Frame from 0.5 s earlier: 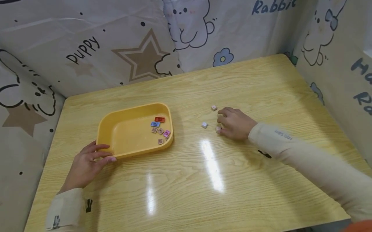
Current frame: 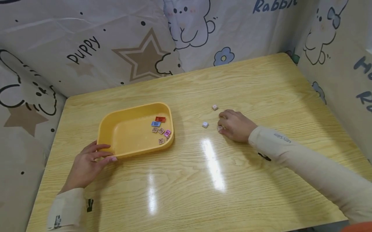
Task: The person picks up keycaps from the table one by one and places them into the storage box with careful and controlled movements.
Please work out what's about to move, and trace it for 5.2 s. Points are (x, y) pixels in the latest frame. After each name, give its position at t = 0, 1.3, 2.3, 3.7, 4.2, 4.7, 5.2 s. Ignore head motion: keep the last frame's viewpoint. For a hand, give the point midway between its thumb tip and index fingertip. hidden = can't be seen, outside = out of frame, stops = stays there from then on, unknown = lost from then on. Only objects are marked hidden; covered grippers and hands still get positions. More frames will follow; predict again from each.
pale pink keycap: (220, 128) (171, 112) (166, 125) stops
pale blue keycap: (205, 124) hidden hidden (205, 125) (206, 124) (195, 115) (158, 118)
right hand: (214, 129) (168, 112) (161, 114) (200, 125) (202, 125) (192, 116) (161, 119)

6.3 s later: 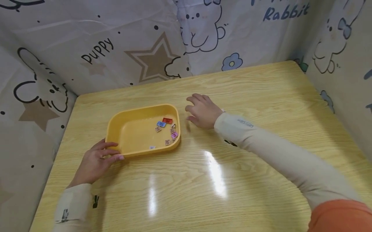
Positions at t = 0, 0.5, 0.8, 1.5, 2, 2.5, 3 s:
pale pink keycap: hidden hidden hidden hidden (219, 113) (191, 112) (165, 120)
right hand: (183, 115) (202, 109) (211, 110) (216, 113) (213, 114) (188, 113) (163, 119)

